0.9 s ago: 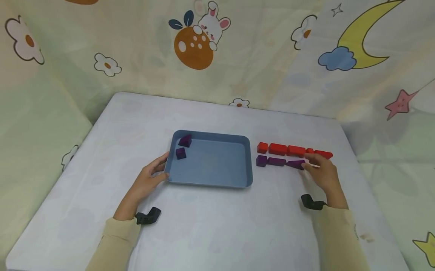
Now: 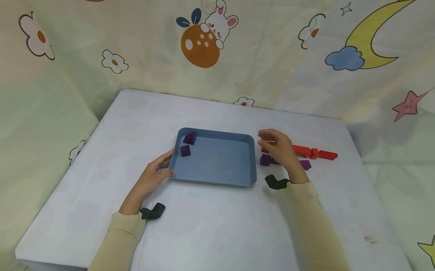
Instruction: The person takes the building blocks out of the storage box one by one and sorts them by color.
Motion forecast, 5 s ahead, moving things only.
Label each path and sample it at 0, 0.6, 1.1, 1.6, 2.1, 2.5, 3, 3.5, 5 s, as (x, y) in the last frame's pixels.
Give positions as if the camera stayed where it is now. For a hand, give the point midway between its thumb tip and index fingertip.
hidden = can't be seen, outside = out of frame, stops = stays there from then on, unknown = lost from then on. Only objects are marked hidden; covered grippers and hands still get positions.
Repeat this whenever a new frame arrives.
purple chunky angled block: (190, 138) (190, 138) (190, 138) (189, 138) (202, 137) (228, 136) (273, 145) (312, 156) (316, 166)
right hand: (261, 137) (227, 135) (203, 138) (193, 138) (205, 135) (233, 134) (281, 145) (320, 153) (277, 151)

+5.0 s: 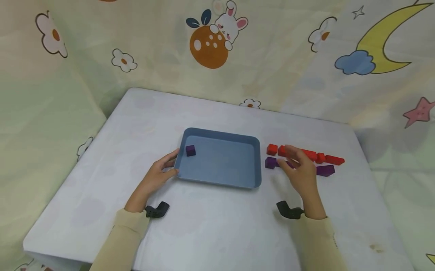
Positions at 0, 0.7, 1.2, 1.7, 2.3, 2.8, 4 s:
purple square-ended block: (190, 151) (190, 151) (190, 151) (190, 149) (191, 148) (206, 150) (332, 164)
right hand: (284, 154) (215, 151) (194, 150) (191, 149) (192, 148) (211, 147) (342, 160)

